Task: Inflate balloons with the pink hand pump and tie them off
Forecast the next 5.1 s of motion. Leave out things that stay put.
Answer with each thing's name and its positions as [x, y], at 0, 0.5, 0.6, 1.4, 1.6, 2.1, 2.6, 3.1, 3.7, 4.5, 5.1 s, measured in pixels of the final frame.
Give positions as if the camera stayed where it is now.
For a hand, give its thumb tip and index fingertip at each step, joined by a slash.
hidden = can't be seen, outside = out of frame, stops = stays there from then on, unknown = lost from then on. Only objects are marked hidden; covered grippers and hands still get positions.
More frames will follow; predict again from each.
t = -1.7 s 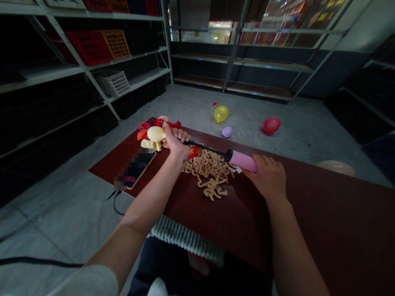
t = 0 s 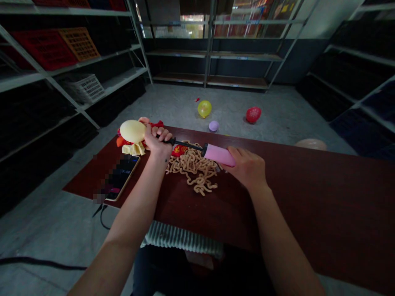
pink hand pump: [212, 153] [205, 155] [205, 156] [220, 149] [219, 151] [205, 156] [209, 152] [218, 152] [203, 154] [217, 151] [202, 154]
pale yellow balloon: [133, 131] [154, 135] [154, 134] [119, 133] [123, 135] [147, 133] [134, 134] [118, 136] [133, 138] [118, 136] [140, 131]
left hand: [147, 118]/[154, 135] [172, 130]/[175, 143] [172, 130]/[176, 142] [141, 120]/[146, 131] [144, 124]/[145, 133] [171, 127]/[174, 143] [160, 127]/[161, 137] [139, 122]/[146, 133] [147, 120]/[157, 138] [141, 124]/[145, 134] [159, 123]/[167, 140]
right hand: [223, 161]/[229, 150] [216, 165]/[221, 155] [214, 165]/[220, 155] [232, 155]/[239, 147] [230, 157]/[238, 152] [215, 165]/[223, 157] [218, 160]/[228, 152] [229, 157]/[237, 150] [211, 164]/[221, 158] [227, 159]/[237, 151] [212, 165]/[220, 159]

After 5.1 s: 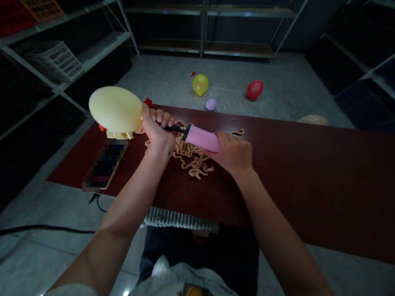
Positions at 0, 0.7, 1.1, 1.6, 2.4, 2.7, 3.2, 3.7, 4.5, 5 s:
pink hand pump: [196, 136] [205, 133] [214, 132] [198, 136] [207, 135] [217, 134] [208, 139] [201, 136] [210, 136] [196, 137]
pale yellow balloon: [116, 109] [103, 124] [94, 115] [122, 105] [100, 116] [99, 112] [126, 101] [123, 112] [103, 105] [116, 100]
left hand: [140, 98]/[153, 120] [121, 107]/[133, 117] [124, 103]/[126, 112] [149, 97]/[157, 122] [134, 104]/[136, 118] [131, 104]/[136, 118] [158, 99]/[171, 126] [155, 103]/[162, 122] [136, 96]/[142, 121] [150, 96]/[161, 122]
right hand: [207, 147]/[217, 140] [218, 141]/[229, 134] [224, 140]/[236, 131] [209, 148]/[218, 139] [219, 142]/[228, 134] [225, 142]/[235, 134] [212, 148]/[222, 140] [208, 146]/[220, 138] [220, 145]/[230, 137] [204, 148]/[214, 139]

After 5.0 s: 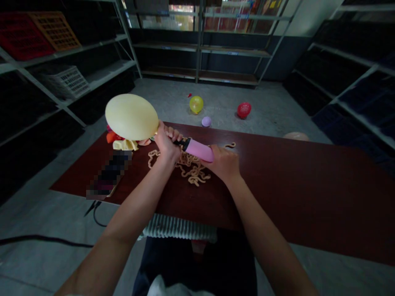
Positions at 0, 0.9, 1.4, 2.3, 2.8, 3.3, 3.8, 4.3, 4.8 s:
pink hand pump: [194, 148] [208, 143] [199, 147] [206, 146] [208, 146] [194, 147] [211, 143] [197, 147] [197, 147]
pale yellow balloon: [131, 117] [94, 122] [120, 122] [111, 125] [110, 126] [124, 126] [104, 127] [123, 125] [122, 128]
left hand: [158, 114]/[166, 135] [128, 117]/[133, 127] [147, 119]/[154, 132] [142, 119]/[144, 132] [140, 116]/[145, 133] [150, 119]/[153, 135] [134, 118]/[138, 129] [150, 117]/[161, 135] [155, 123]/[157, 135]
right hand: [202, 158]/[210, 151] [216, 150]/[225, 142] [207, 156]/[217, 149] [215, 153]/[224, 146] [215, 154]/[225, 148] [205, 155]/[213, 148] [223, 148]/[229, 141] [207, 156]/[216, 150] [206, 154]/[215, 149]

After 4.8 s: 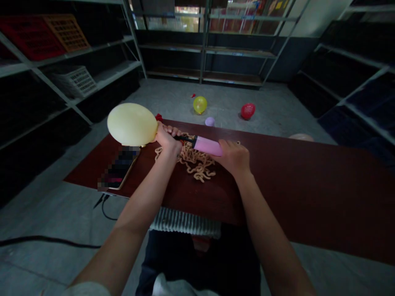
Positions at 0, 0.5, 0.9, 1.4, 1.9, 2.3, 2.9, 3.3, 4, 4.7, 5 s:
pink hand pump: [202, 145] [218, 141] [204, 142] [199, 143] [218, 143] [205, 145] [199, 143] [204, 141] [202, 142] [208, 143] [217, 141]
pale yellow balloon: [132, 124] [115, 122] [129, 122] [133, 125] [111, 122] [130, 122] [131, 123] [114, 126] [129, 121] [127, 123] [109, 122]
left hand: [163, 120]/[165, 132] [144, 116]/[150, 127] [153, 116]/[164, 131] [163, 121]/[166, 133] [145, 113]/[150, 128] [161, 114]/[167, 132] [160, 119]/[169, 123] [144, 116]/[150, 126] [161, 119]/[162, 129] [163, 122]/[161, 130] [147, 118]/[148, 127]
right hand: [211, 151]/[220, 147] [230, 147]/[236, 141] [214, 150]/[221, 144] [209, 151]/[218, 144] [228, 149]/[233, 142] [215, 152]/[222, 147] [209, 150]/[218, 145] [217, 146]/[224, 139] [214, 149]/[222, 143] [216, 151]/[225, 144] [230, 146]/[234, 138]

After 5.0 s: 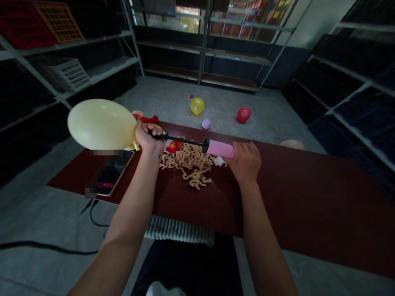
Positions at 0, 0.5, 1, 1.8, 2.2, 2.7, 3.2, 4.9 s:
pink hand pump: [215, 148] [202, 153] [197, 148] [215, 148] [201, 152] [202, 153] [208, 153] [204, 155]
pale yellow balloon: [102, 125] [119, 122] [127, 123] [101, 128] [122, 120] [140, 92] [87, 9] [73, 49]
left hand: [144, 122]/[144, 131] [159, 122]/[164, 137] [162, 125]/[165, 136] [142, 121]/[144, 132] [163, 120]/[169, 136] [178, 112]/[179, 123] [165, 68]/[164, 86] [141, 79]/[147, 96]
right hand: [227, 153]/[232, 145] [209, 160]/[217, 153] [206, 157]/[214, 148] [223, 154]/[232, 148] [208, 161]/[216, 154] [204, 162]/[211, 156] [206, 164]/[212, 159] [205, 164]/[212, 153]

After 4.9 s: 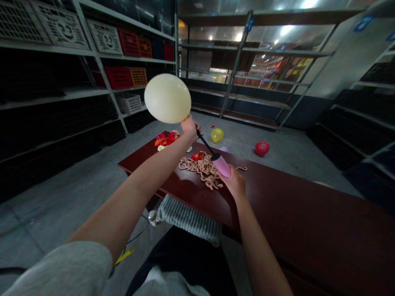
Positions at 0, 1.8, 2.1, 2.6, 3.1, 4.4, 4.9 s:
pink hand pump: [219, 163] [223, 158] [237, 159] [237, 159] [220, 159] [231, 160] [217, 162]
pale yellow balloon: [167, 99] [172, 91] [206, 98] [226, 99] [185, 103] [207, 109] [160, 104]
left hand: [190, 112]/[192, 120] [197, 97]/[199, 107] [227, 96]/[231, 107] [239, 123]/[237, 135] [207, 126]/[205, 132] [227, 129]/[225, 138] [186, 120]/[188, 124]
right hand: [219, 173]/[225, 165] [220, 169]/[228, 164] [228, 167]/[236, 165] [229, 166]/[237, 165] [219, 170]/[226, 166] [228, 168]/[235, 162] [221, 171]/[225, 163]

